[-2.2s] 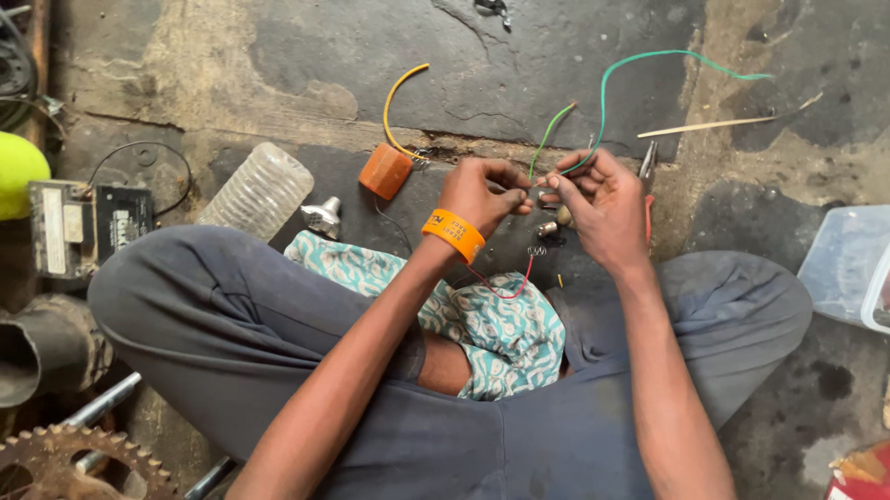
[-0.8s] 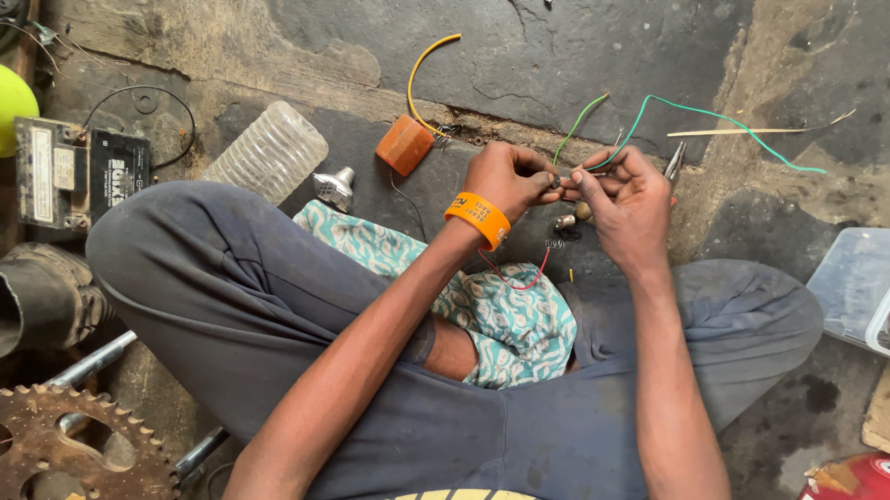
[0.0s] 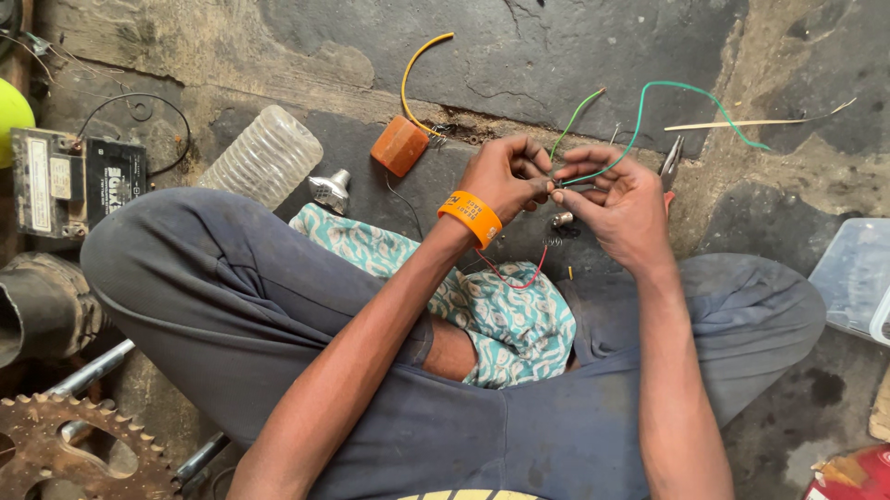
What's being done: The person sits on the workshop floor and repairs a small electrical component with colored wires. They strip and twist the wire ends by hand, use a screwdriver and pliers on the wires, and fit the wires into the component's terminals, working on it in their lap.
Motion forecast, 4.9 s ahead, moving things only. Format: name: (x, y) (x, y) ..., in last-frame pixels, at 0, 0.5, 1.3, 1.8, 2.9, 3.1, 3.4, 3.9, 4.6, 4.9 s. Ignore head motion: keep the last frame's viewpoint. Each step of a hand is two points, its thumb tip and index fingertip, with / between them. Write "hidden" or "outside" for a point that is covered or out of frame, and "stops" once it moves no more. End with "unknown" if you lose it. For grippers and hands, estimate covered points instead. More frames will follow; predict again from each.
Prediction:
teal green wire: (651, 85) (600, 144) (452, 168) (478, 133) (497, 98) (498, 96) (495, 98) (623, 160) (605, 158) (600, 144)
left hand: (551, 184)/(543, 174) (454, 173)/(451, 163) (560, 182)/(572, 159) (577, 183)/(580, 164) (579, 183)/(580, 174) (576, 180)/(576, 170) (577, 180)/(572, 165) (558, 181)/(565, 88) (469, 183)/(472, 189) (462, 177)/(468, 189)
right hand: (559, 195)/(567, 156) (678, 149)/(717, 109) (581, 184)/(600, 142) (592, 185)/(615, 139) (592, 189)/(610, 147) (606, 189)/(609, 157) (616, 190)/(625, 172) (764, 187)/(765, 182) (747, 164)/(761, 161) (758, 156)/(769, 154)

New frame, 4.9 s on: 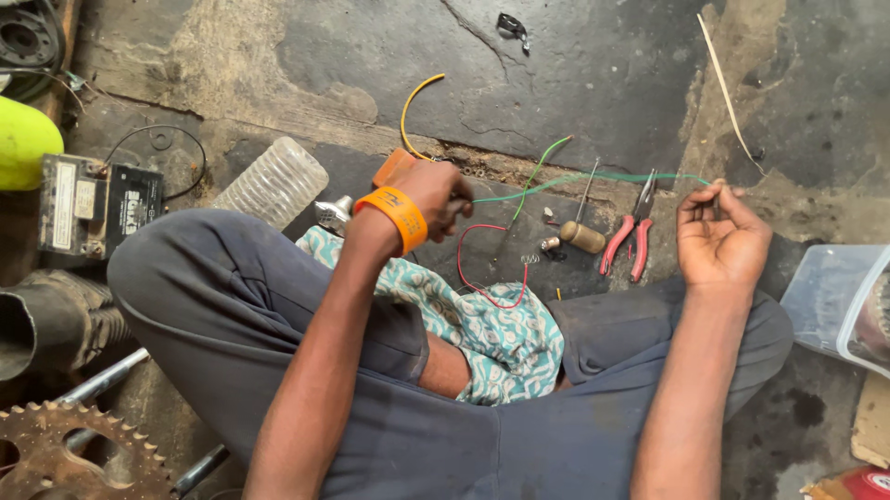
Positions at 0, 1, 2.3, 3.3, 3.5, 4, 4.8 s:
teal green wire: (584, 176) (603, 148) (600, 150) (622, 164) (642, 160) (583, 208) (539, 280)
red wire: (463, 278) (463, 278) (498, 303) (541, 287) (535, 269) (553, 223) (574, 247)
light green wire: (537, 167) (537, 167) (537, 167) (546, 135) (543, 128) (573, 106) (551, 105)
small metal spring: (530, 258) hidden (535, 255) (566, 226) (570, 211) (672, 175) (577, 212)
left hand: (457, 205)/(463, 216) (558, 223)/(555, 233) (522, 258)/(530, 251) (563, 225)/(559, 208) (560, 214)/(554, 194) (462, 222)/(465, 224) (564, 224)/(563, 223)
right hand: (730, 189)/(739, 187) (590, 216)/(585, 212) (587, 225)/(590, 222) (576, 242)/(582, 217) (573, 222)/(589, 197) (669, 187)/(674, 165) (573, 227)/(576, 201)

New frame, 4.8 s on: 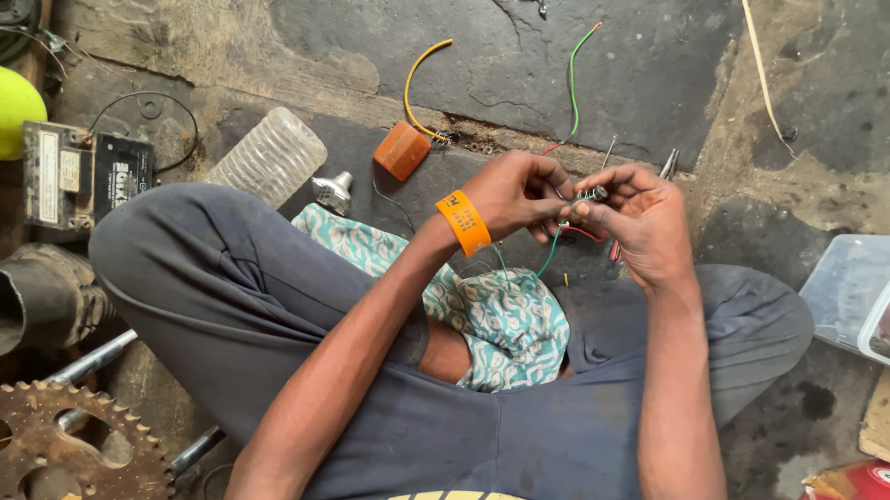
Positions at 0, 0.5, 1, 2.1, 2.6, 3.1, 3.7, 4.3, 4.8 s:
teal green wire: (545, 264) (537, 256) (530, 258) (507, 261) (507, 257) (597, 199) (600, 200) (482, 131) (504, 106)
red wire: (584, 232) (579, 233) (559, 241) (534, 141) (529, 138) (573, 245) (587, 231) (542, 131) (552, 134)
light green wire: (572, 76) (572, 76) (572, 76) (572, 76) (572, 76) (572, 76) (572, 76) (568, 52) (574, 49)
small metal spring: (590, 196) (580, 195) (586, 200) (591, 198) (596, 197) (607, 196) (611, 202) (606, 206) (607, 221)
left hand: (574, 206)/(573, 205) (565, 209)/(569, 204) (570, 201)/(571, 201) (572, 206)/(564, 200) (574, 201)/(564, 201) (585, 204)/(578, 201) (593, 208)/(595, 192) (588, 210)/(602, 188) (592, 222)/(609, 200)
right hand: (583, 209)/(588, 182) (584, 211)/(586, 173) (584, 216)/(582, 187) (587, 208)/(588, 185) (591, 208)/(597, 184) (605, 208)/(616, 182) (607, 218)/(618, 189) (613, 223)/(622, 198) (616, 238)/(621, 217)

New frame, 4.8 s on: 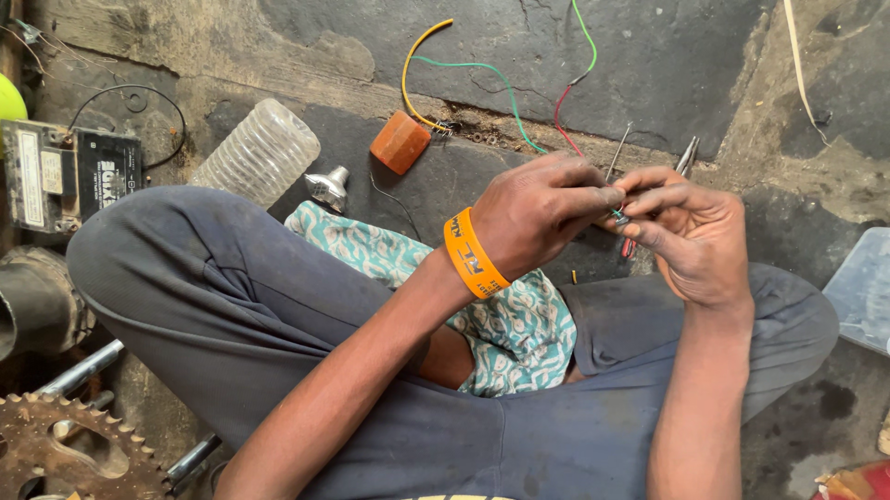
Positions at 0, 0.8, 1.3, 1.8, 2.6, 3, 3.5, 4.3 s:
teal green wire: (509, 92) (520, 119) (564, 91) (504, 134) (443, 176) (443, 183) (452, 186) (450, 185)
red wire: (560, 125) (571, 139) (568, 120) (532, 135) (473, 138) (480, 152) (495, 162) (494, 169)
light green wire: (585, 31) (597, 39) (594, 46) (576, 56) (569, 63) stops
small metal spring: (619, 215) (612, 219) (606, 213) (623, 202) (613, 192) (612, 205) (613, 216) (605, 221)
left hand: (602, 218)/(622, 195) (606, 243)/(611, 202) (602, 234)/(617, 178) (612, 250)/(622, 144) (574, 206)/(579, 194) (576, 216)/(576, 206) (583, 231)/(601, 209) (581, 235)/(584, 220)
right hand: (627, 233)/(634, 210) (625, 232)/(629, 207) (619, 224)/(622, 193) (642, 220)/(625, 190) (632, 211)/(615, 180) (609, 224)/(608, 194) (617, 234)/(615, 201) (600, 240)/(603, 213)

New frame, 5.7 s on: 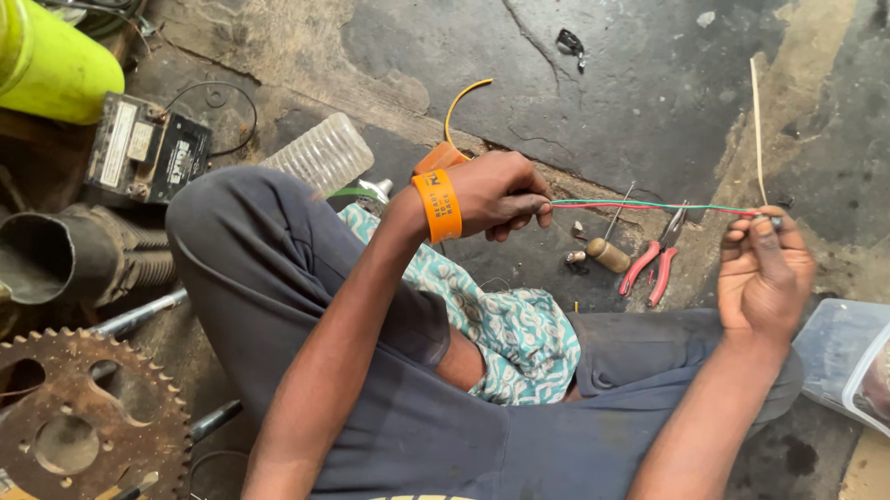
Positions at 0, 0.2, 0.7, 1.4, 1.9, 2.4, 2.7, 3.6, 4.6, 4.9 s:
teal green wire: (647, 203) (644, 203) (630, 187) (586, 213) (686, 251) (616, 254) (615, 254) (596, 217) (646, 227) (646, 227)
red wire: (647, 208) (644, 211) (637, 219) (582, 239) (669, 254) (568, 230) (566, 235) (584, 276) (576, 242) (571, 201)
light green wire: (350, 192) (353, 213) (355, 251) hidden hidden (495, 290) (509, 270) hidden hidden hidden
red-handled pliers: (656, 258) (656, 258) (656, 258) (656, 258) (656, 258) (656, 258) (656, 258) (654, 253) (680, 232) (582, 258)
small metal spring: (772, 221) (790, 221) (769, 222) (733, 236) (702, 248) (689, 292) (689, 292) hidden hidden hidden
left hand: (552, 208)/(536, 227) (547, 212)/(531, 235) (527, 218)/(514, 239) (545, 238)/(543, 250) (553, 230)/(541, 250) (547, 239)/(546, 240) (546, 249)/(545, 239) (547, 214)/(543, 210) (543, 209)/(542, 199) (545, 192)/(540, 189)
right hand: (762, 224)/(765, 217) (781, 221)/(786, 213) (758, 220)/(764, 212) (702, 223)/(724, 204) (574, 250)/(570, 233) (582, 245)/(581, 235) (585, 242)/(580, 234) (635, 248)/(664, 262) (660, 261)/(639, 226) (575, 277)/(552, 269)

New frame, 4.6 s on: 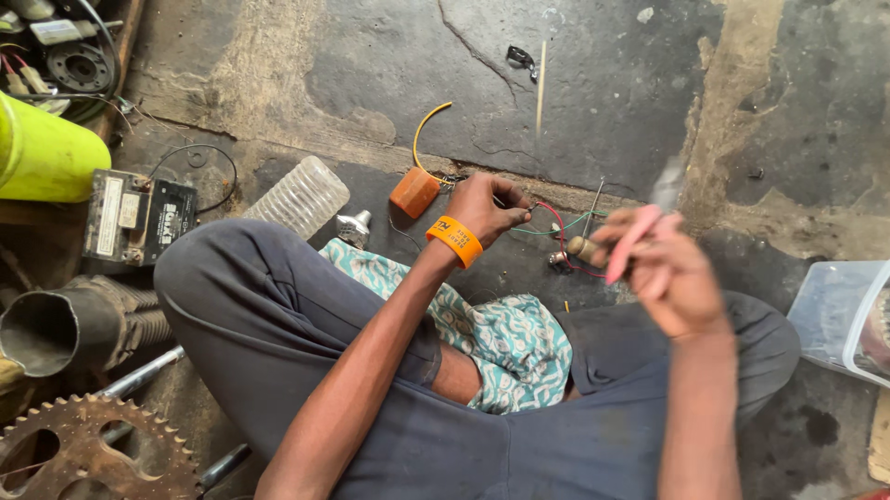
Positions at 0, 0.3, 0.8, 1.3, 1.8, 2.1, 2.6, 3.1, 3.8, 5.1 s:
red wire: (563, 243) (551, 204) (575, 232) (586, 234) (591, 271) (608, 270) (593, 269) (593, 269) (626, 273) (543, 220)
light green wire: hidden hidden hidden (535, 232) hidden hidden hidden hidden (399, 264) (399, 264)
red-handled pliers: (645, 222) (563, 259) (552, 241) (553, 239) (538, 231) (541, 231) (529, 249) (485, 275) (502, 287) (502, 287)
left hand: (526, 216)/(524, 206) (525, 200)/(521, 197) (537, 224)/(535, 224) (538, 224)/(537, 220) (525, 226)/(519, 220) (527, 223)/(525, 211) (482, 218)/(475, 209) (491, 234)/(478, 230) (524, 234)/(532, 209) (536, 222)/(539, 219)
right hand: (644, 250)/(620, 219) (567, 278)/(545, 272) (543, 264)/(539, 261) (543, 259)/(545, 237) (512, 254)/(532, 271) (521, 251)/(535, 264) (517, 267)/(510, 280) (492, 307)/(493, 269) (542, 247)/(537, 229) (558, 234)/(557, 220)

